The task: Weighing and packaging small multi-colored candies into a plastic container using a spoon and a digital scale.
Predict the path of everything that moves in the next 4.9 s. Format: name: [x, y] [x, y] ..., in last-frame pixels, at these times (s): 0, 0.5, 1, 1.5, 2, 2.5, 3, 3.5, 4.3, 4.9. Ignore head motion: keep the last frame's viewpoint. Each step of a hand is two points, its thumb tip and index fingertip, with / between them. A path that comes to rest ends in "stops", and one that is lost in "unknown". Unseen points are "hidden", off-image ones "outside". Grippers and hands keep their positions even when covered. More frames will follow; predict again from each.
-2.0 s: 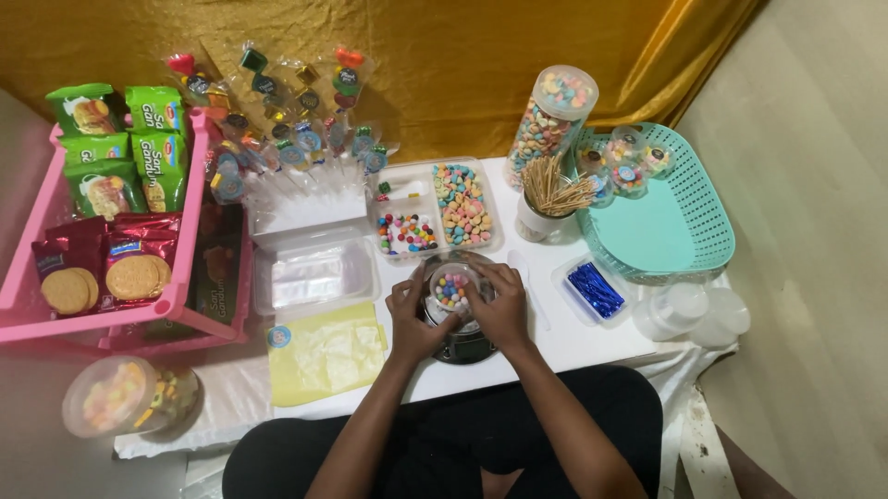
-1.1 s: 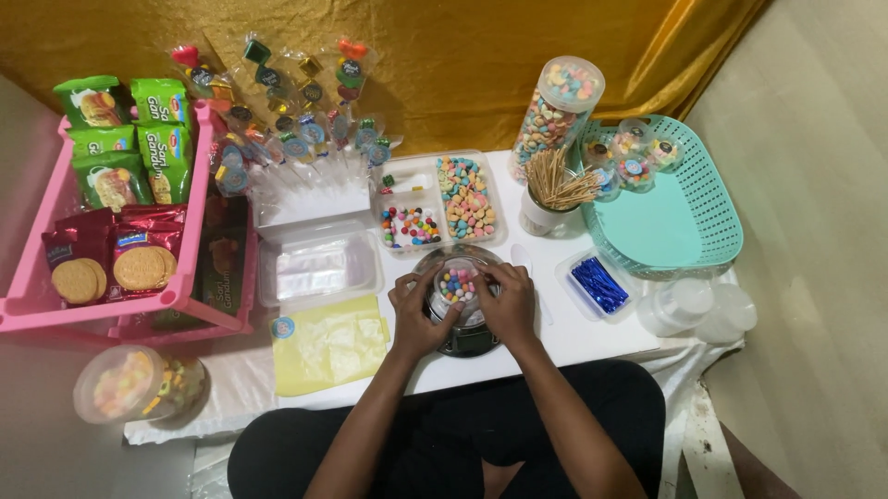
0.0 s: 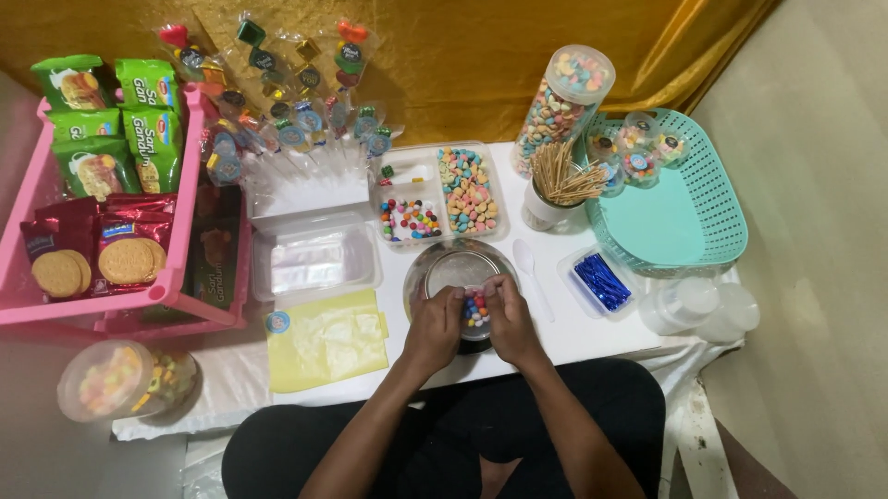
clear lidded cup full of candies: [475, 309] [473, 308] [466, 307] [464, 305] [471, 313] [461, 306] [470, 288] stops
left hand: [460, 287]/[468, 309] [460, 283]/[464, 314] [454, 282]/[456, 310] [437, 280]/[448, 301] [455, 289]/[459, 307] [449, 274]/[452, 302] [333, 303]/[321, 308] [286, 324]/[276, 324] [289, 324]/[281, 326] [287, 326]/[283, 321]
right hand: [492, 285]/[483, 293] [487, 282]/[470, 306] [484, 284]/[470, 292] [486, 290]/[470, 307] [491, 295]/[471, 311] [466, 291]/[462, 273] [493, 276]/[494, 273] stops

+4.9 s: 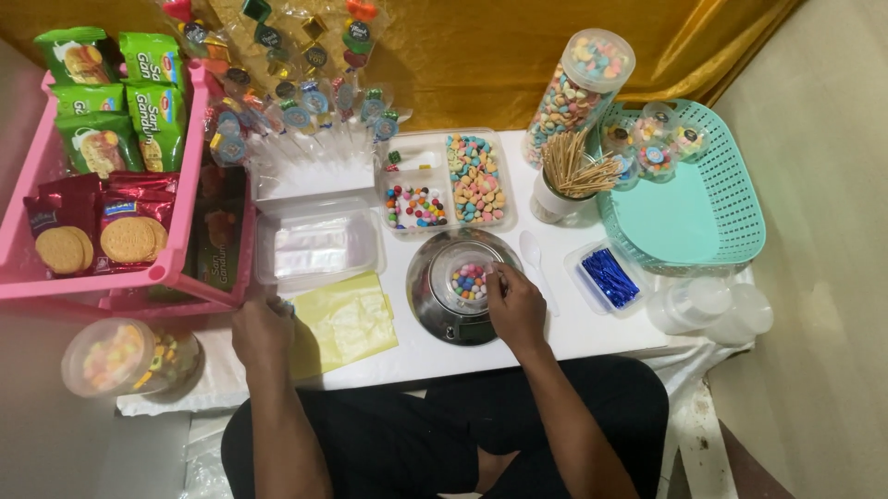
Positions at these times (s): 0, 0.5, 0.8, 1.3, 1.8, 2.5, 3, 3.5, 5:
clear lidded cup full of candies: [469, 281] [469, 281] [468, 280] [464, 286] [463, 281] [462, 279] [466, 276] [465, 276] [697, 182]
round blue sticker: hidden hidden [409, 285] [463, 272] [466, 274] [464, 271] [458, 273] [463, 271] [704, 169]
left hand: [286, 311]/[281, 306] [284, 307]/[287, 304] [404, 285]/[402, 273] [462, 285]/[458, 268] [472, 302]/[464, 255] [474, 302]/[461, 280] [468, 302]/[462, 289] [469, 300]/[465, 286] [474, 300]/[459, 260]
right hand: [490, 268]/[492, 265] [491, 270]/[491, 268] [491, 271]/[500, 256] [473, 277]/[475, 278] [472, 265]/[479, 271] [464, 270]/[479, 265] [463, 267]/[480, 254] [475, 261]/[477, 255] [710, 173]/[707, 182]

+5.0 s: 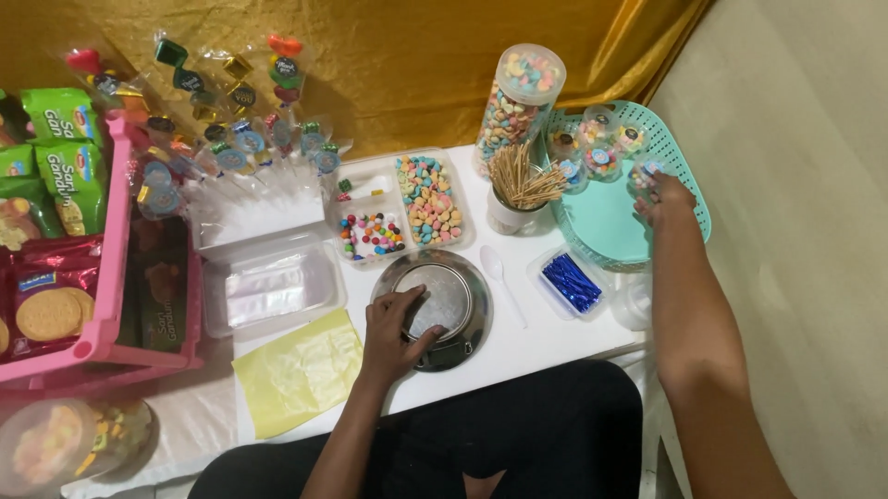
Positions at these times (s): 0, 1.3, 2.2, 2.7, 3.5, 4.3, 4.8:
clear cup with hinged lid: hidden hidden [686, 299] [687, 300] [434, 322] [428, 319] [426, 316]
left hand: [442, 329]/[422, 290] [441, 334]/[431, 313] [438, 330]/[431, 316] [437, 333]/[429, 316] [449, 372]/[420, 298] [438, 353]/[413, 298] [435, 341]/[408, 296]
right hand: [657, 171]/[656, 180] [628, 288]/[667, 261] [652, 294]/[657, 273] [657, 295]/[680, 271] [462, 319]/[450, 300] [452, 318]/[444, 304] [450, 316]/[443, 296]

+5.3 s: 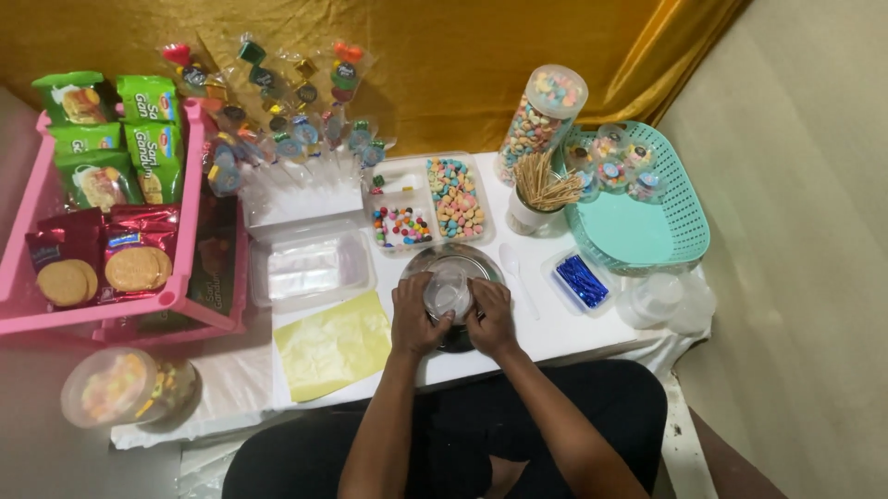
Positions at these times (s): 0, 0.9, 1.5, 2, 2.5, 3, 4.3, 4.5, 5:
white plastic spoon: [518, 276] [518, 276] [518, 276] [495, 250] [409, 222] [411, 225] [427, 225] [433, 224] [464, 240]
left hand: [456, 316]/[434, 276] [418, 292]/[440, 288] [444, 291]/[433, 289] [466, 310]/[433, 288] [464, 309]/[430, 289] [463, 310]/[428, 292] [463, 309]/[426, 296] [462, 309]/[424, 295] [461, 312]/[419, 295]
right hand: [474, 306]/[464, 278] [472, 303]/[461, 285] [520, 290]/[534, 281] [503, 259]/[496, 262] [422, 226]/[415, 222] [421, 229]/[416, 226] [423, 222]/[436, 230] [428, 219]/[441, 228] [468, 236]/[479, 246]

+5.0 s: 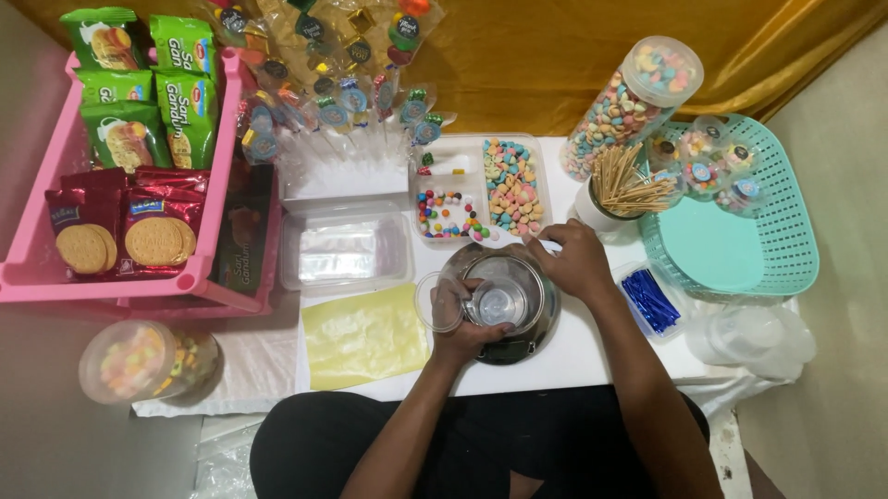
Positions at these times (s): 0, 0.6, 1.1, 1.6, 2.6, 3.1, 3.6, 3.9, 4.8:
white plastic spoon: [519, 241] [532, 301] [534, 304] [537, 303] [534, 305] [532, 308] [534, 305] [541, 300] [542, 298]
left hand: [508, 327]/[461, 300] [507, 326]/[462, 295] [504, 327]/[458, 299] [509, 326]/[465, 298] [508, 326]/[462, 298] [509, 330]/[461, 298] [510, 328]/[471, 292] [511, 328]/[464, 297] [516, 331]/[478, 284]
right hand: [525, 238]/[535, 251] [533, 302]/[553, 302] [537, 307]/[553, 304] [538, 303]/[555, 302] [540, 307]/[546, 305] [541, 310]/[545, 308] [541, 308]/[545, 306] [546, 305]/[552, 302] [546, 304]/[552, 300]

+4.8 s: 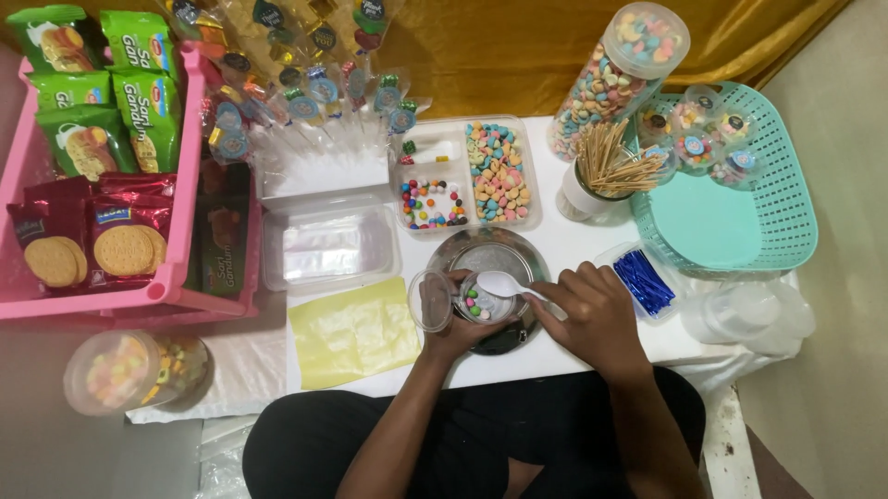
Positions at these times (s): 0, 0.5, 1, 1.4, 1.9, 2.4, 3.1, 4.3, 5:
white plastic spoon: [524, 290] [521, 294] [515, 295] [515, 297] [498, 239] [458, 205] [492, 225] [518, 310] [511, 305]
right hand: [529, 296]/[535, 291] [526, 299]/[533, 294] [517, 306]/[525, 296] [518, 307]/[526, 298] [506, 241]/[514, 240] [456, 206]/[469, 206] [499, 229]/[506, 229] [518, 319]/[527, 313] [513, 309]/[520, 301]

